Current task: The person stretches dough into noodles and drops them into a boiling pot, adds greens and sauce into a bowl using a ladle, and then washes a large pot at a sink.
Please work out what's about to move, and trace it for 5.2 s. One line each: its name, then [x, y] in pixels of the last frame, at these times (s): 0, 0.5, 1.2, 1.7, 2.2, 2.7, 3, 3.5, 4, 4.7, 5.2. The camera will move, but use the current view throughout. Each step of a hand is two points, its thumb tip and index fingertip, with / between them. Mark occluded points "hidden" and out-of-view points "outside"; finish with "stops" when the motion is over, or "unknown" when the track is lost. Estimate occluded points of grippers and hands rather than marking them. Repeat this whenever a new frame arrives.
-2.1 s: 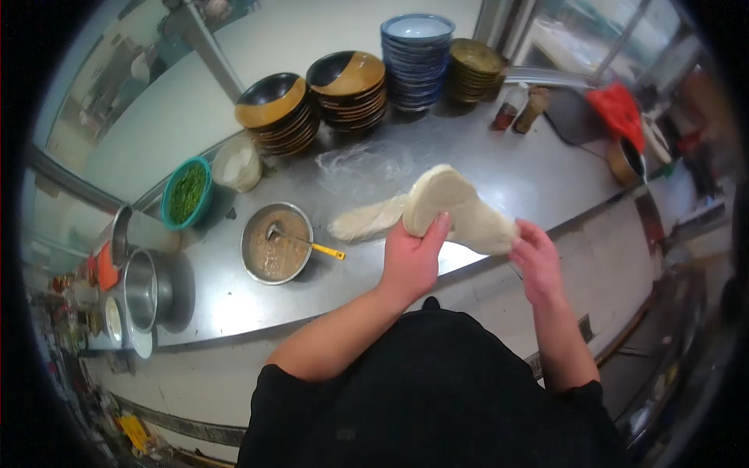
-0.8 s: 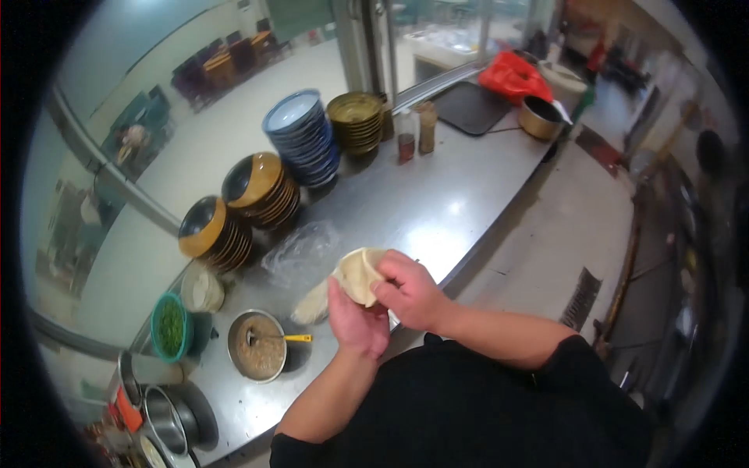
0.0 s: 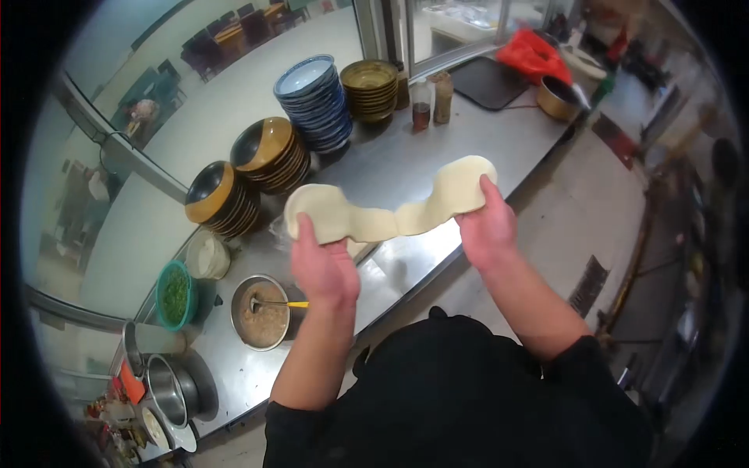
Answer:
pale noodle dough: [392, 219] [396, 222] [396, 235] [401, 232] [364, 223] [439, 222] [425, 197] [493, 184] [555, 184] [619, 229] [661, 229]
left hand: [291, 219]/[305, 201] [385, 237]/[408, 220] [373, 246]/[394, 220] [380, 232]/[391, 214] [332, 223]/[350, 201] [425, 253]/[426, 212] [407, 204]/[385, 164] [495, 227]/[462, 188] [511, 160]/[531, 171] [605, 195]/[599, 196] [663, 230]/[660, 231]
right hand: [489, 181]/[469, 172] [411, 233]/[406, 214] [413, 238]/[402, 226] [436, 222]/[410, 211] [520, 197]/[499, 186] [435, 236]/[422, 209] [439, 192]/[417, 183] [507, 209]/[518, 184] [596, 159]/[580, 159] [649, 234]/[636, 237] [668, 240]/[665, 246]

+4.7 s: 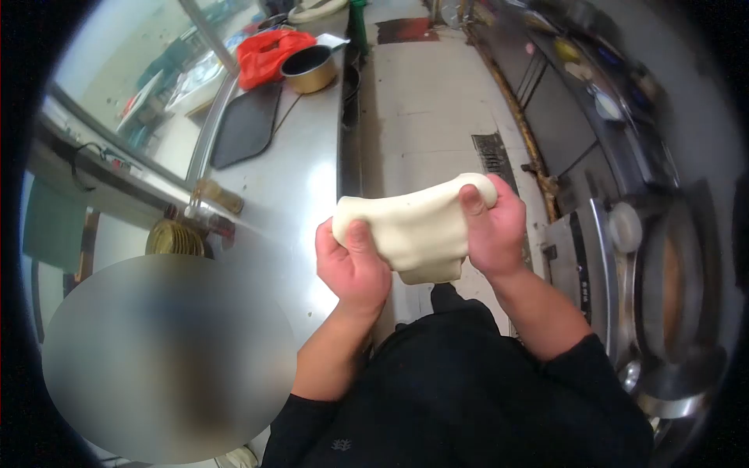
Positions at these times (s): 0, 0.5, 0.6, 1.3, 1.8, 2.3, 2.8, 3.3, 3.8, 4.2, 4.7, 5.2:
pale noodle dough: [415, 228] [496, 101] [517, 89] [549, 50] [548, 16] [547, 91] [547, 91] [563, 30] outside [552, 18] [529, 22] [539, 11]
left hand: [355, 221]/[358, 215] [500, 100]/[498, 101] [513, 83]/[512, 86] [528, 48]/[533, 54] [518, 9]/[537, 18] [463, 25]/[471, 30] [444, 16]/[447, 21] outside outside outside outside outside
right hand: [465, 188]/[456, 192] [516, 101]/[519, 107] [532, 85]/[534, 95] [582, 52]/[561, 43] [574, 14]/[565, 10] [643, 208]/[641, 204] [656, 232]/[653, 229] [694, 171]/[688, 170] [687, 212]/[681, 218] [696, 226]/[690, 225] [705, 235]/[699, 234] [710, 250]/[703, 247]

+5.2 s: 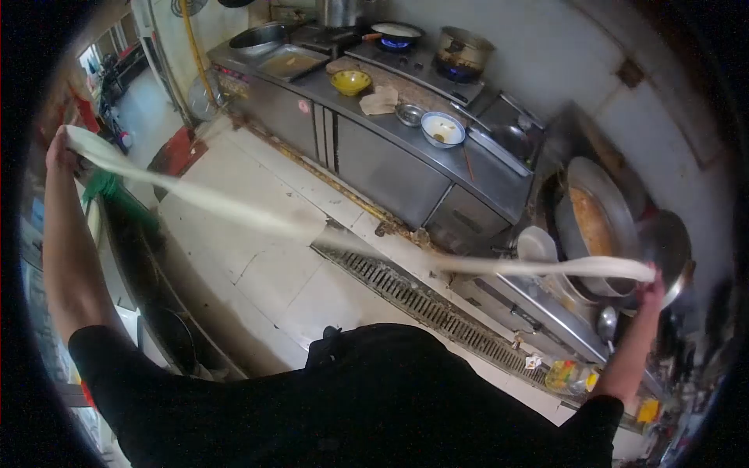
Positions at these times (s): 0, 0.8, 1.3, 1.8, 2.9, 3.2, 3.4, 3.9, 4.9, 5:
pale noodle dough: [351, 242] [334, 267] hidden hidden [454, 252] [442, 240] [438, 249] [452, 257] [381, 234] [383, 232]
left hand: [70, 128]/[81, 125] [87, 77]/[99, 75] unknown
right hand: [653, 271]/[644, 269] [584, 283]/[578, 285] unknown

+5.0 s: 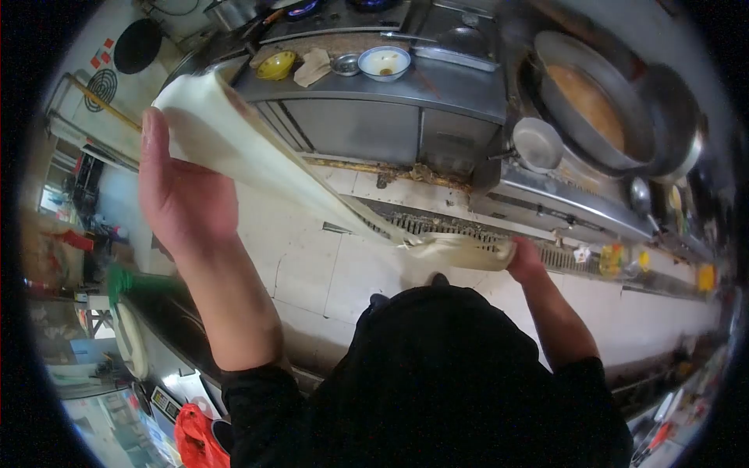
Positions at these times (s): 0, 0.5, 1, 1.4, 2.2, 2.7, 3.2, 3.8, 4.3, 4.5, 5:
pale noodle dough: [334, 205] [366, 228] [427, 200] [419, 205] [428, 222] [391, 224] [275, 142] [434, 241] [407, 212] [403, 206] [382, 221]
left hand: [141, 133]/[173, 87] [325, 162]/[338, 150] [425, 231]/[420, 222] [416, 232]/[413, 226] [427, 250]/[418, 227] [270, 154]/[286, 138] [192, 108]/[220, 76] [383, 207]/[396, 207] [406, 218]/[414, 204] [412, 219]/[415, 203] [254, 207]/[260, 187]
right hand: [517, 236]/[505, 235] [478, 219]/[459, 221] [464, 205]/[428, 202] [449, 212]/[417, 212] [449, 237]/[432, 222] [519, 237]/[509, 234] [510, 255]/[504, 257] [481, 224]/[460, 209] [440, 209]/[429, 210] [424, 226]/[423, 224] [508, 231]/[515, 229]

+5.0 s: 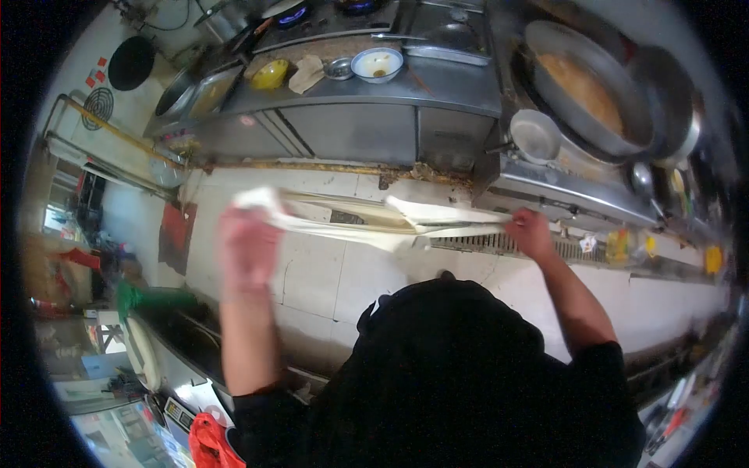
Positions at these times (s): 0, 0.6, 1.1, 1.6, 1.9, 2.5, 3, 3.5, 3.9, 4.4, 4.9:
pale noodle dough: [380, 222] [344, 222] [417, 217] [408, 219] [391, 218] [427, 220] [422, 212] [392, 217] [418, 231] [445, 217] [435, 211]
left hand: [252, 216]/[257, 197] [105, 166]/[121, 139] [409, 222]/[418, 207] [217, 225]/[228, 206] [130, 219]/[134, 207] [398, 222]/[382, 162] [278, 208]/[283, 189] [139, 207]/[144, 198] [324, 202]/[292, 148] [420, 226]/[402, 168] [202, 249]/[200, 250]
right hand: [509, 225]/[516, 222] [565, 236]/[561, 239] [428, 228]/[420, 224] [595, 199]/[588, 199] [635, 211]/[630, 208] [469, 219]/[458, 206] [563, 199]/[564, 189] [629, 218]/[624, 215] [517, 217]/[503, 215] [439, 220]/[445, 196] [668, 187]/[665, 181]

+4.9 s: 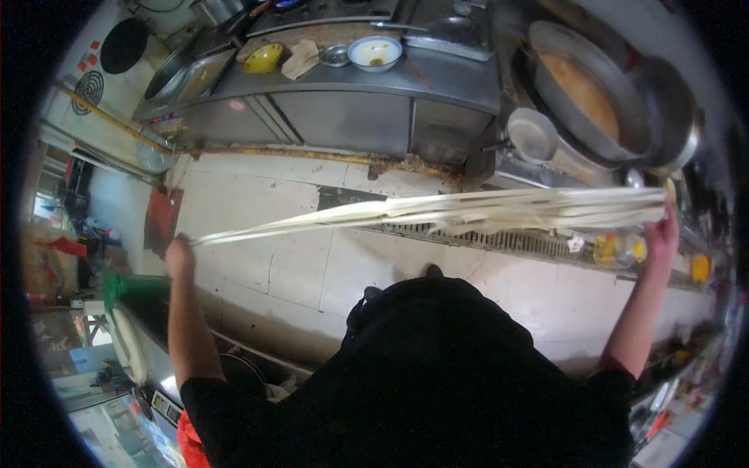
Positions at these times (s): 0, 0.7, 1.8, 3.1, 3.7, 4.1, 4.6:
pale noodle dough: [433, 212] [344, 233] [204, 145] hidden outside outside outside
left hand: [187, 240]/[185, 242] [138, 196]/[144, 195] [229, 192]/[226, 184] unknown
right hand: [665, 200]/[662, 194] [667, 198]/[661, 176] [177, 132]/[180, 128] unknown

